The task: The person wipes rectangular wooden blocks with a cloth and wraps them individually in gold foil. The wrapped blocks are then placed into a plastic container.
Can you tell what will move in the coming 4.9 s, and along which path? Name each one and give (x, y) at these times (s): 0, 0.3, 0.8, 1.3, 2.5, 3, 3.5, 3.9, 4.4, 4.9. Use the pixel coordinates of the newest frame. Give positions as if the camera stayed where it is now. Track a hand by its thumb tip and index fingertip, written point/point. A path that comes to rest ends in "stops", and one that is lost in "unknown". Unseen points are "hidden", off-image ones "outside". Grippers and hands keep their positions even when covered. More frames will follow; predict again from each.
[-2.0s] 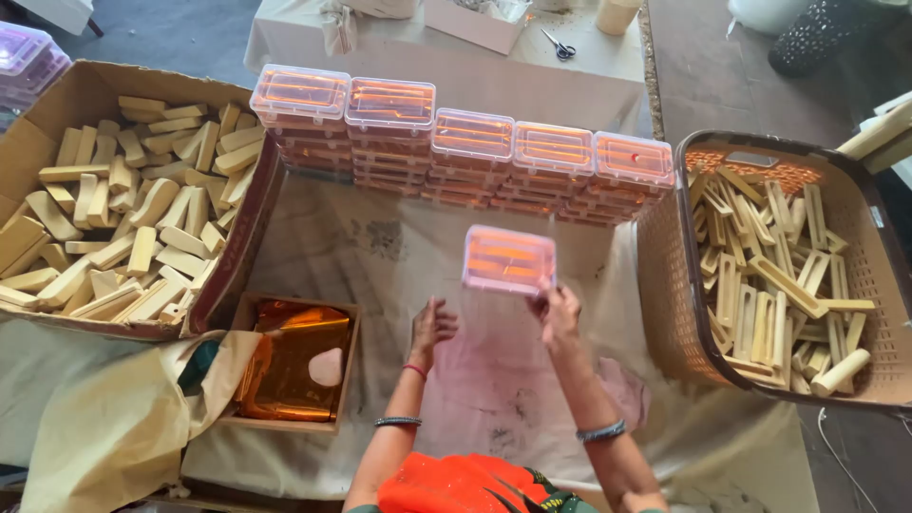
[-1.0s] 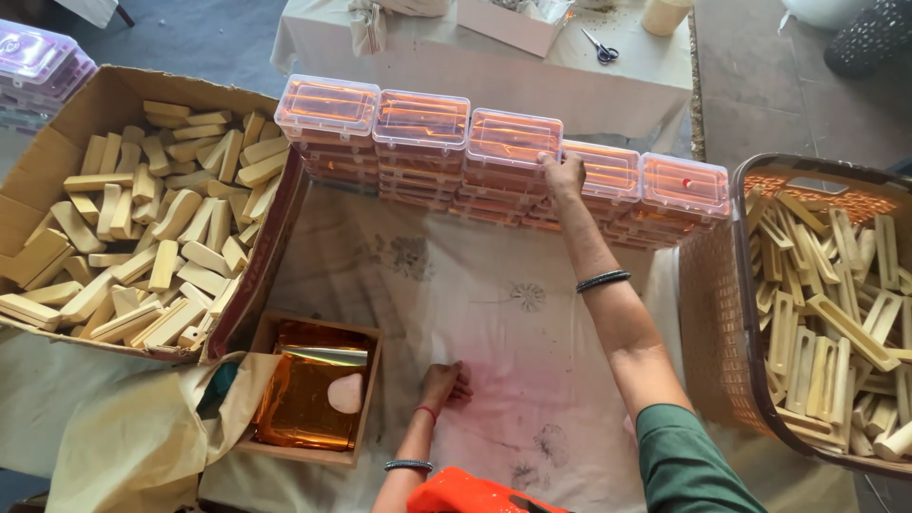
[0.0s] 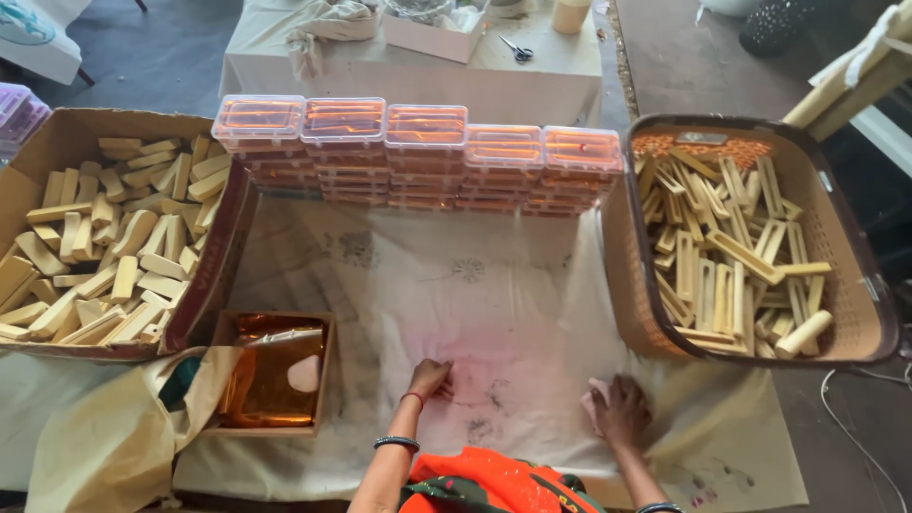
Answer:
pink cloth: (596, 402) (549, 402) (575, 352) (582, 363) (582, 363) (582, 363) (582, 363) (577, 370) (559, 369) (504, 347)
slotted wooden block: hidden hidden hidden hidden hidden (674, 257) (480, 408) (464, 374) (477, 351) (484, 366)
slotted wooden block: hidden hidden hidden hidden hidden (715, 245) (503, 400) (527, 325) stops
left hand: (452, 358)/(451, 381) (461, 360)/(465, 378) (455, 360)/(467, 366) (461, 361)/(471, 370) (461, 363)/(471, 374) (457, 359)/(467, 372) (475, 361)/(502, 373) (454, 357)/(477, 359) (467, 336)/(486, 345) (486, 346)/(495, 358)
right hand: (590, 394)/(598, 377) (556, 406)/(554, 387) (555, 379)/(553, 358) (676, 268)/(677, 255) (640, 262)/(651, 220) (684, 257)/(667, 261) (490, 387)/(489, 384) (556, 329)/(572, 310) (568, 372)/(565, 354) (503, 348)/(502, 331)

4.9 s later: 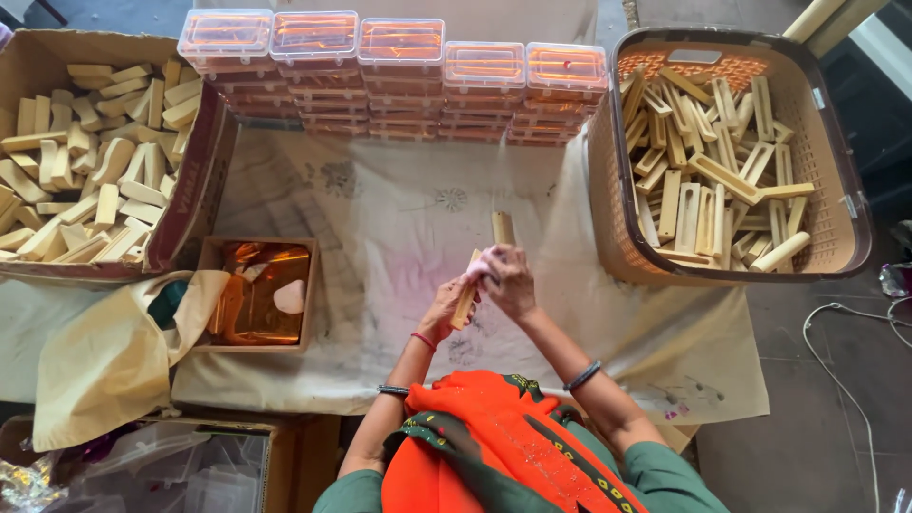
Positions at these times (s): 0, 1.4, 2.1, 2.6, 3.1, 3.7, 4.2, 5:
pink cloth: (482, 265) (456, 296) (469, 281) (467, 293) (468, 319) (546, 317) (531, 303) (476, 296)
slotted wooden block: (466, 292) (466, 271) (462, 275) (464, 277) (461, 281) (486, 295) (484, 292) (470, 274)
left hand: (468, 273)/(477, 286) (450, 267)/(470, 276) (451, 272)/(465, 285) (452, 275)/(470, 287) (449, 278)/(459, 278) (475, 304)/(487, 282) (488, 304)/(489, 307) (465, 274)/(477, 291)
right hand: (484, 273)/(483, 255) (466, 304)/(461, 291) (466, 296)/(465, 280) (466, 302)/(464, 289) (475, 330)/(468, 318) (547, 319)/(546, 313) (531, 305)/(533, 302) (475, 303)/(481, 299)

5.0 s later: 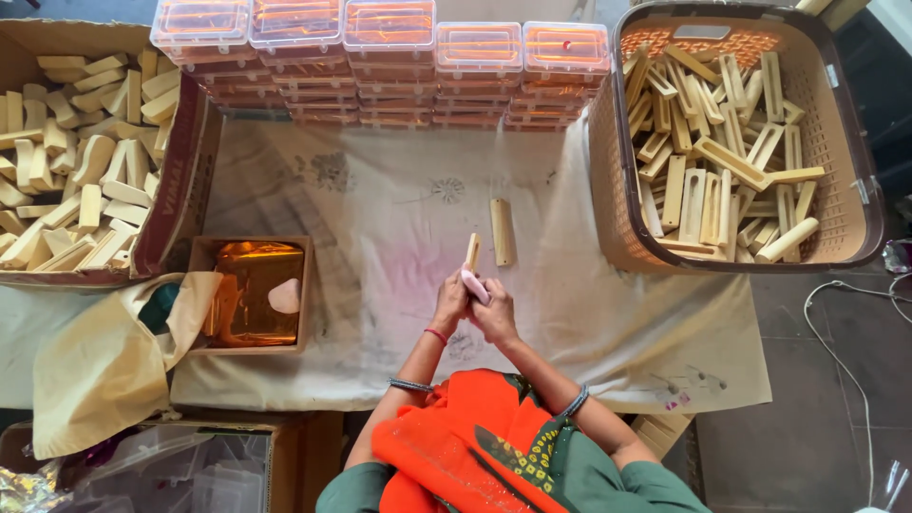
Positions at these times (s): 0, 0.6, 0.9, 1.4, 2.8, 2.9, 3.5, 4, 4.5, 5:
pink cloth: (475, 286) (473, 299) (481, 287) (477, 240) (473, 265) (482, 252) (482, 261) (511, 251) (531, 293) (526, 297)
slotted wooden block: (469, 262) (463, 262) (460, 270) (473, 290) (462, 288) (464, 284) (467, 283) (416, 262) (387, 269) (387, 269)
slotted wooden block: (502, 232) (502, 232) (502, 232) (502, 232) (502, 232) (502, 232) (502, 232) (502, 232) (520, 203) (508, 238)
left hand: (464, 262)/(476, 279) (455, 260)/(468, 277) (452, 263)/(463, 274) (473, 270)/(484, 275) (458, 266)/(471, 280) (461, 267)/(473, 280) (464, 265)/(476, 283) (416, 263)/(416, 256) (525, 256)/(499, 225) (486, 257)/(489, 252)
right hand: (475, 292)/(480, 287) (466, 296)/(477, 291) (478, 287)/(482, 279) (479, 245)/(486, 227) (475, 281)/(469, 267) (483, 263)/(477, 252) (483, 276)/(478, 266) (521, 255)/(510, 247) (532, 308)/(532, 287) (525, 302)/(529, 286)

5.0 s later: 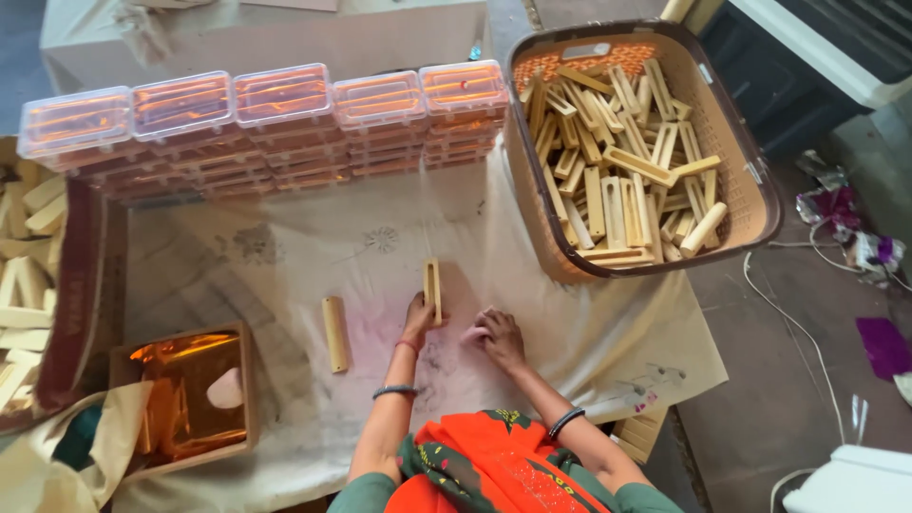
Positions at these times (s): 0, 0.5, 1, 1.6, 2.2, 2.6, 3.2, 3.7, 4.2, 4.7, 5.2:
pink cloth: (477, 331) (417, 343) (409, 331) (416, 337) (410, 350) (428, 290) (442, 309) (449, 329) (425, 263) (401, 352) (427, 251)
slotted wooden block: (433, 291) (411, 335) (402, 362) (402, 366) (400, 333) (407, 357) (408, 343) (393, 333) (408, 359) (387, 326) (405, 349)
left hand: (433, 297)/(436, 291) (399, 325)/(422, 329) (397, 335)/(419, 340) (391, 339)/(420, 341) (390, 323)/(416, 317) (402, 321)/(434, 330) (405, 322)/(426, 310) (397, 314)/(412, 324) (413, 319)/(437, 329) (382, 318)/(416, 311) (419, 320)/(439, 321)
right hand: (478, 336)/(478, 319) (427, 351)/(423, 329) (419, 338)/(411, 322) (424, 339)/(415, 327) (421, 358)/(412, 343) (433, 300)/(432, 278) (429, 315)/(445, 302) (438, 338)/(444, 322) (421, 271)/(430, 265) (405, 360)/(400, 330) (418, 261)/(419, 252)

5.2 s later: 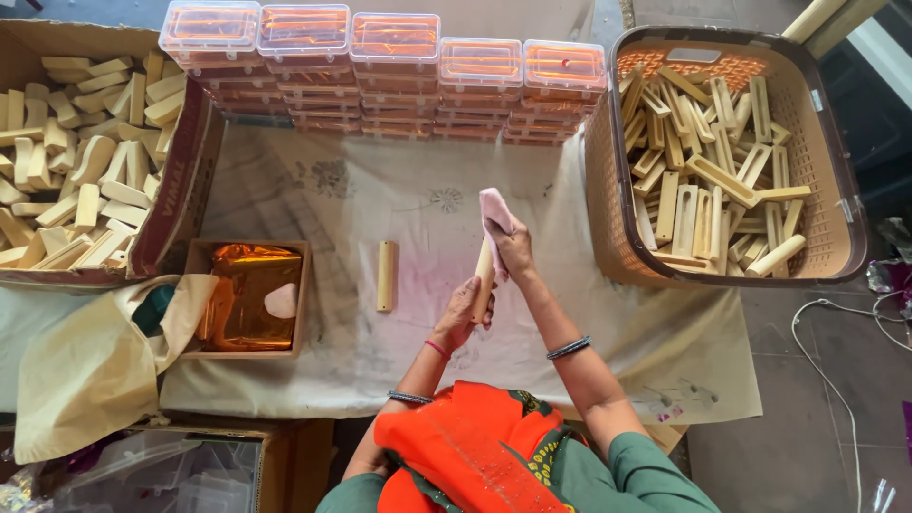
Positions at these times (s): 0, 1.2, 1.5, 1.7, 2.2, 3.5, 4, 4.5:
pink cloth: (496, 215) (477, 264) (474, 281) (476, 269) (468, 286) (446, 328) (438, 287) (483, 218)
slotted wooden block: (483, 281) (467, 279) (463, 271) (464, 278) (460, 262) (440, 268) (446, 254) (470, 283)
left hand: (475, 277)/(492, 284) (462, 273)/(474, 261) (448, 269)/(463, 260) (454, 272)/(467, 255) (443, 265)/(470, 268) (432, 260)/(447, 270) (425, 259)/(461, 270) (470, 274)/(482, 286)
right hand: (486, 221)/(487, 215) (476, 255)/(491, 264) (466, 272)/(473, 275) (473, 253)/(481, 263) (463, 273)/(464, 279) (457, 339)/(447, 321) (444, 306)/(437, 280) (480, 223)/(483, 222)

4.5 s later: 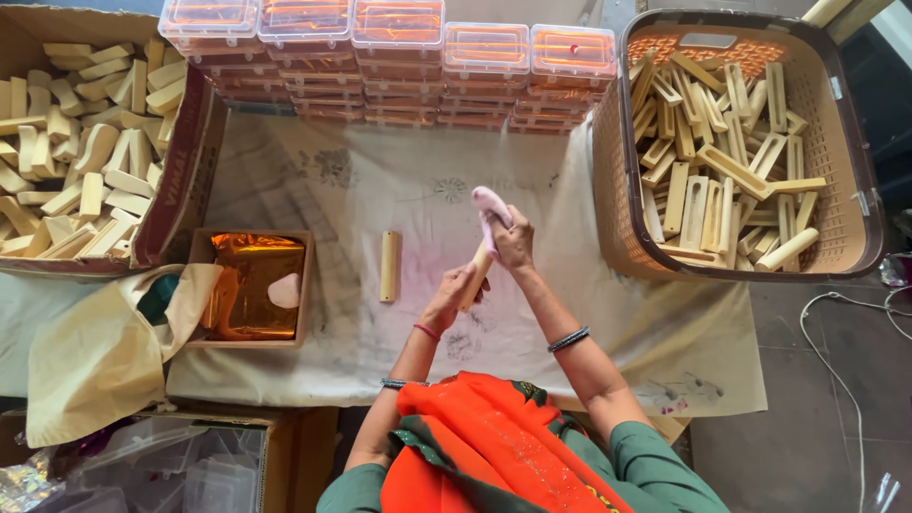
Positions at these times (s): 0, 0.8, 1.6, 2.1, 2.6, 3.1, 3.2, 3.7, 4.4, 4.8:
pink cloth: (490, 211) (463, 297) (499, 232) (534, 251) (484, 264) (476, 281) (472, 289) (473, 288) (508, 337) (541, 338)
slotted wooden block: (476, 276) (451, 251) (482, 268) (467, 269) (466, 278) (468, 266) (466, 266) (471, 268) (479, 282) (523, 255)
left hand: (476, 268)/(488, 280) (448, 254)/(462, 258) (480, 288)/(474, 249) (470, 267)/(472, 255) (453, 256)/(475, 268) (465, 264)/(477, 263) (462, 265)/(473, 263) (456, 267)/(474, 273) (476, 277)/(478, 266) (451, 276)/(435, 251)
right hand: (487, 215)/(490, 215) (463, 309)/(467, 289) (497, 229)/(502, 233) (534, 244)/(540, 240) (488, 276)/(471, 271) (470, 302)/(461, 293) (474, 313)/(458, 302) (468, 300)/(468, 279) (510, 333)/(508, 319) (543, 330)/(547, 317)

